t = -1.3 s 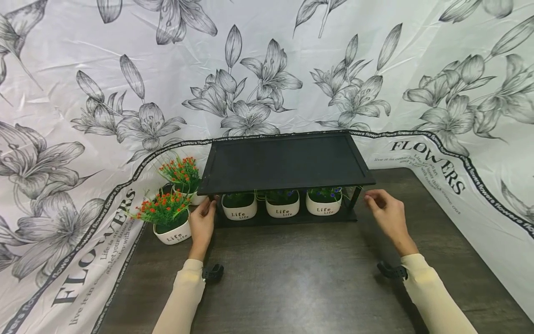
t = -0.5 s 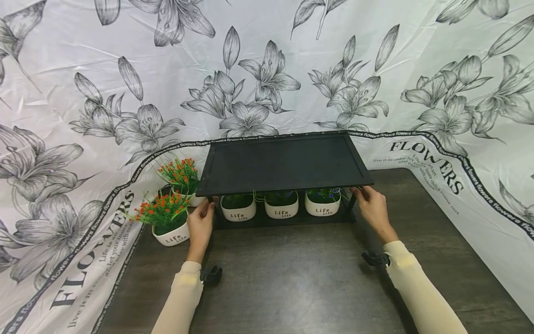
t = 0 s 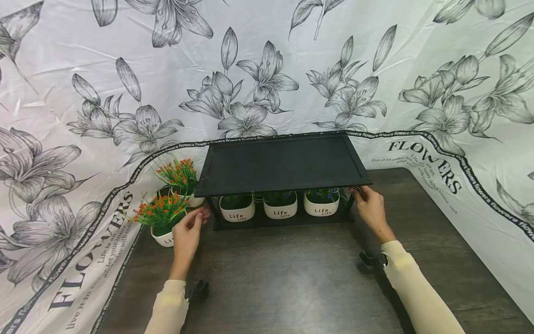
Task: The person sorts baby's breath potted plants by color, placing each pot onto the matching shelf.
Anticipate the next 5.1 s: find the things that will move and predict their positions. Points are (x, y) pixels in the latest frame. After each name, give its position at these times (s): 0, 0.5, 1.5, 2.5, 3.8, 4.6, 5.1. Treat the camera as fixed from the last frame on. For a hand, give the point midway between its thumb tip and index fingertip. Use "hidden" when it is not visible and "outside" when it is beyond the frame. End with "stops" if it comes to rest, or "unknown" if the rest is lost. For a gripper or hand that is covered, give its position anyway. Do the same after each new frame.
white pot with orange flowers: (165, 223) (165, 223) (171, 222) (168, 218) (167, 170) (237, 142) (279, 136)
left hand: (199, 211) (164, 224) (164, 227) (162, 224) (168, 179) (235, 149) (272, 141)

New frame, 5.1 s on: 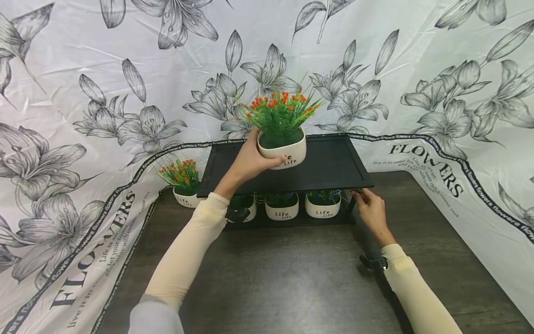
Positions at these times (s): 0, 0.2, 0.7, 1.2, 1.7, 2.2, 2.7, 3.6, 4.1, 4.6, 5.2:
white pot with orange flowers: (282, 137) (294, 138) (322, 138) (325, 141) stops
left hand: (275, 142) (287, 144) (311, 141) (315, 143) (314, 145) (314, 144) (298, 143) (243, 146) (213, 152) (185, 166) (172, 184)

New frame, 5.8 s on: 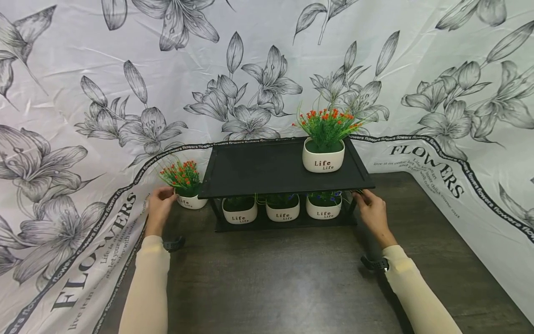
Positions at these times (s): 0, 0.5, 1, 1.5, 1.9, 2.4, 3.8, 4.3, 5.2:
white pot with orange flowers: (187, 186) (187, 186) (191, 187) (194, 191) (194, 192) (194, 193) (177, 170) (181, 156) (221, 137)
left hand: (170, 192) (174, 191) (183, 194) (187, 197) (187, 198) (189, 197) (173, 179) (175, 164) (217, 142)

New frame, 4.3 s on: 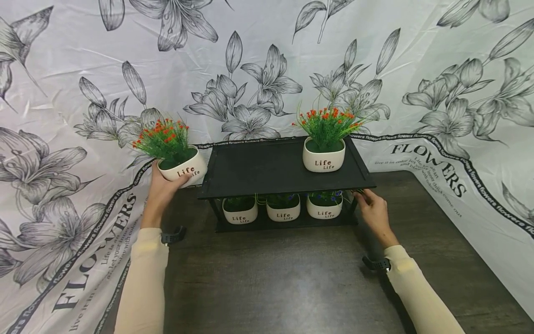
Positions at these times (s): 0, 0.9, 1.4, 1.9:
white pot with orange flowers: (177, 158) (220, 138) (239, 141) (248, 146)
left hand: (175, 165) (216, 142) (233, 146) (236, 148)

